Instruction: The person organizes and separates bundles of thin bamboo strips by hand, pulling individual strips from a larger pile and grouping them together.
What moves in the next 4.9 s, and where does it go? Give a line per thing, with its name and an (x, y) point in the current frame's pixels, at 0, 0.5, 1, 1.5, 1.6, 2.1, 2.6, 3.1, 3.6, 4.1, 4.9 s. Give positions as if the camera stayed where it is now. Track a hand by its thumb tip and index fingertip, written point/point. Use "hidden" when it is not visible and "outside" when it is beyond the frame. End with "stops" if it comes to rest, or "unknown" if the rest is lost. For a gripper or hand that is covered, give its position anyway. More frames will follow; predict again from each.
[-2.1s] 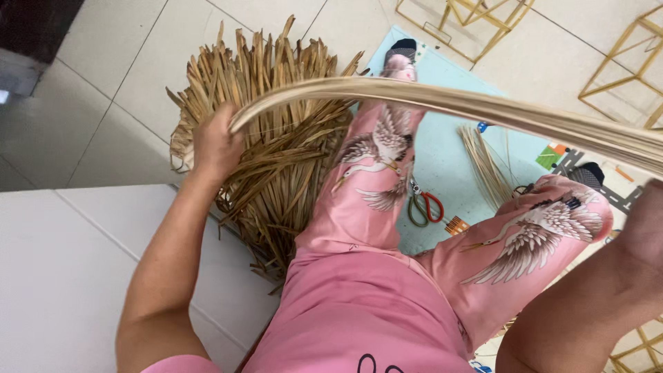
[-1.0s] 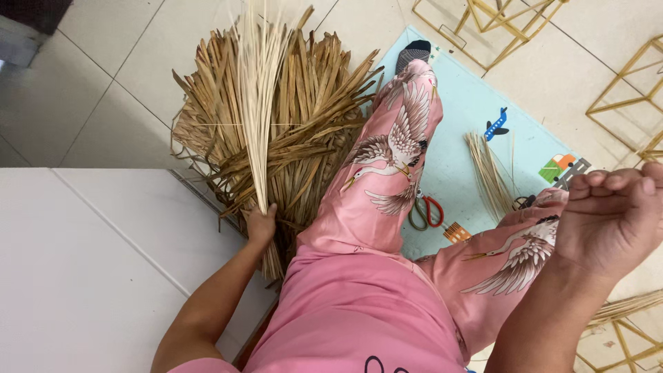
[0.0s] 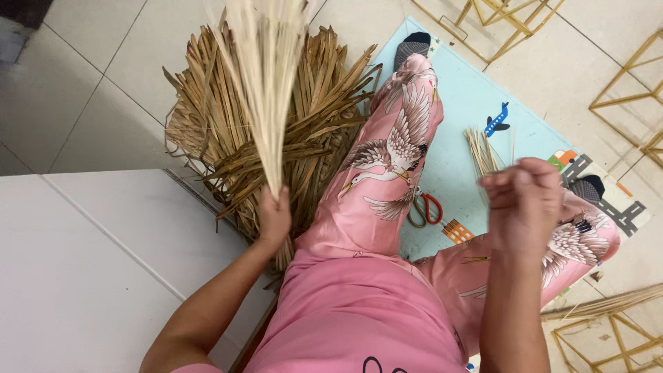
long bundle of bamboo strips: (267, 88) (519, 207) (555, 268) (525, 264) (524, 263) (519, 263) (521, 268) (497, 260) (492, 244) (504, 217) (456, 217)
single thin tying strip: (239, 122) (239, 122) (239, 122) (239, 122) (239, 122) (266, 115) (279, 71) (357, 126) (562, 272) (575, 220) (569, 265)
left hand: (286, 190)/(284, 193) (351, 227)/(355, 213) (348, 226)/(352, 217) (346, 220)/(343, 214) (345, 222)/(342, 213) (241, 123)/(247, 111) (269, 91)/(273, 94) (454, 228)/(462, 228) (447, 248)/(454, 234) (459, 226)/(473, 211) (453, 224)/(465, 216)
right hand: (520, 172)/(523, 168) (561, 210)/(567, 172) outside/(640, 290) (586, 273)/(579, 277) (582, 270)/(576, 275) (569, 266)/(564, 272) (564, 266)/(558, 273) (522, 255)/(520, 253) (503, 236)/(500, 232) (437, 254)/(428, 246) (454, 273)/(445, 261)

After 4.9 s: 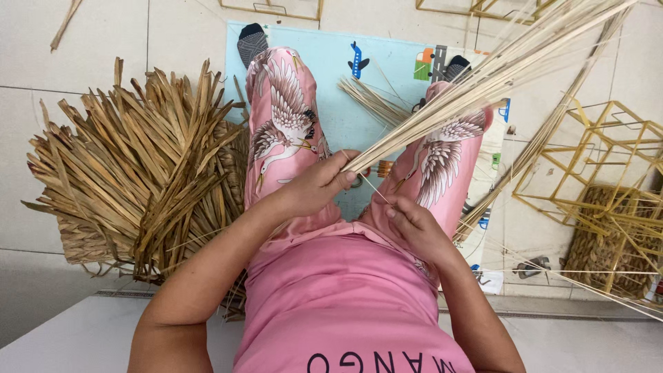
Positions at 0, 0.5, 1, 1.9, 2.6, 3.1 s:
long bundle of bamboo strips: (357, 166) (359, 182) (335, 211) (351, 181) (355, 188) (335, 25)
single thin tying strip: (371, 185) (381, 208) (393, 236) (356, 189) hidden hidden
left hand: (356, 175)/(366, 160) (355, 191)/(361, 179) (364, 211)/(371, 188) (354, 187)/(361, 177) (355, 189)/(353, 188) outside
right hand: (389, 212)/(377, 206) (403, 215)/(394, 208) (371, 167)/(373, 166) (365, 200)/(364, 196) (371, 184)/(379, 167) (318, 185)/(380, 90)

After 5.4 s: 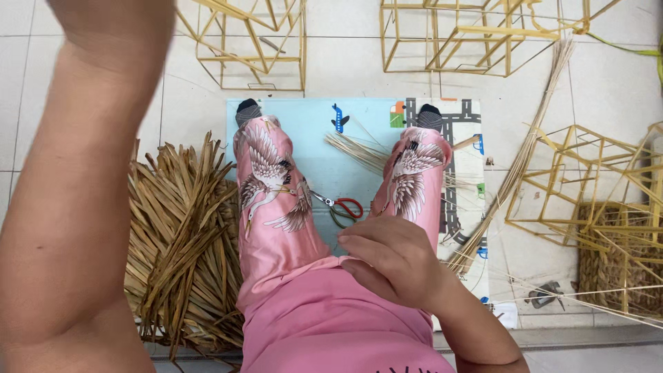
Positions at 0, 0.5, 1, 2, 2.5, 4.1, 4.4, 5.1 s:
long bundle of bamboo strips: hidden hidden (310, 30) (317, 151) (350, 61) hidden hidden (349, 12)
single thin tying strip: hidden hidden (345, 140) (265, 198) (293, 107) (227, 108) (244, 97) (294, 63)
right hand: (342, 264)/(346, 241) (315, 287)/(308, 264) (303, 239)/(293, 198) (363, 162)/(347, 161) (384, 110)/(386, 59) (347, 99)/(401, 34) (324, 97)/(331, 60) (384, 102)/(383, 56)

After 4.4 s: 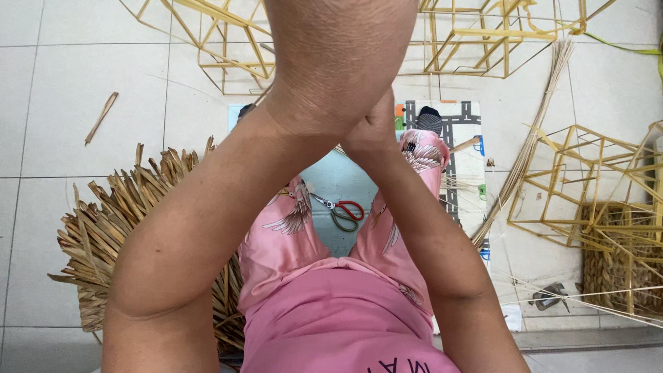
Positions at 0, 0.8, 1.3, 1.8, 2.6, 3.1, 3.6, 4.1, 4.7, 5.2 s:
long bundle of bamboo strips: hidden (349, 15) (345, 95) (331, 118) (352, 120) (358, 122) (341, 124) (351, 130) (336, 128) (353, 122)
single thin tying strip: (246, 94) (296, 63) (324, 45) (306, 87) (337, 94) (336, 121) (338, 124) (341, 127) (324, 119) hidden
right hand: (324, 96)/(331, 60) (382, 101)/(382, 57) (413, 70)/(409, 38) (355, 138)/(354, 125) (352, 149)/(348, 132) (358, 154)/(351, 137) (345, 161)/(339, 145) (352, 158)/(342, 143) (341, 172)/(335, 155) (349, 159)/(344, 142)

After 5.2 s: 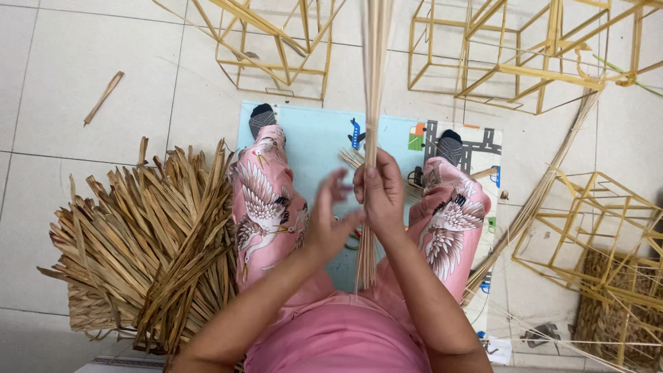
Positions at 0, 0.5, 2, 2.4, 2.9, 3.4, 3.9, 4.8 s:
long bundle of bamboo strips: (372, 124) (288, 103) (192, 95) stops
short bundle of bamboo strips: (406, 186) (406, 186) (406, 186) (406, 186) (406, 186) (406, 186) (398, 145) (388, 110)
left hand: (365, 214)/(347, 175) (312, 194)/(315, 189) (293, 184)/(286, 170) (293, 174)/(288, 160) (299, 174)/(294, 159) (289, 180)/(284, 165) (363, 190)/(362, 180) (345, 171)/(343, 158)
right hand: (369, 169)/(365, 149) (355, 187)/(362, 153) outside/(367, 370) (368, 350)/(360, 306) (367, 295)/(369, 267) (369, 200)/(372, 183) (365, 198)/(381, 166) (348, 169)/(358, 165)

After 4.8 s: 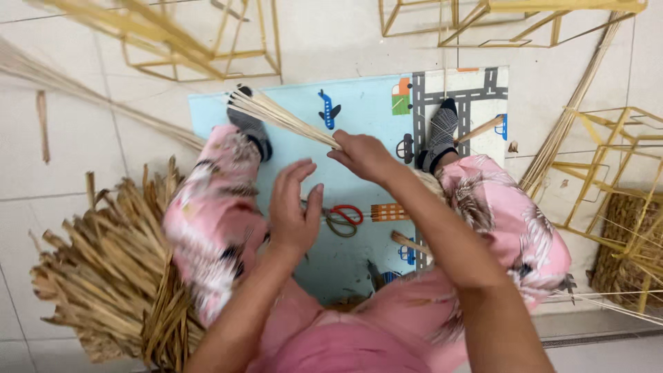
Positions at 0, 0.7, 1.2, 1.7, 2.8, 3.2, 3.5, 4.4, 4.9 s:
short bundle of bamboo strips: (352, 150) (288, 258) (315, 264) (311, 279) (307, 258) (316, 274) (319, 265) (334, 266) (343, 260)
left hand: (316, 185)/(310, 166) (306, 273)/(313, 259) (327, 277)/(334, 257) (338, 285)/(332, 247) (315, 265)/(317, 234) (306, 257)/(311, 249) (306, 251)/(310, 240) (265, 241)/(262, 225) (218, 254)/(190, 244)
right hand: (327, 154)/(339, 145) (332, 332)/(362, 296) (291, 331)/(277, 305) (284, 355)/(273, 326) (350, 277)/(360, 264) (372, 310)/(371, 284) (370, 296)/(366, 281) (374, 286)/(374, 274) (372, 284)/(371, 271)

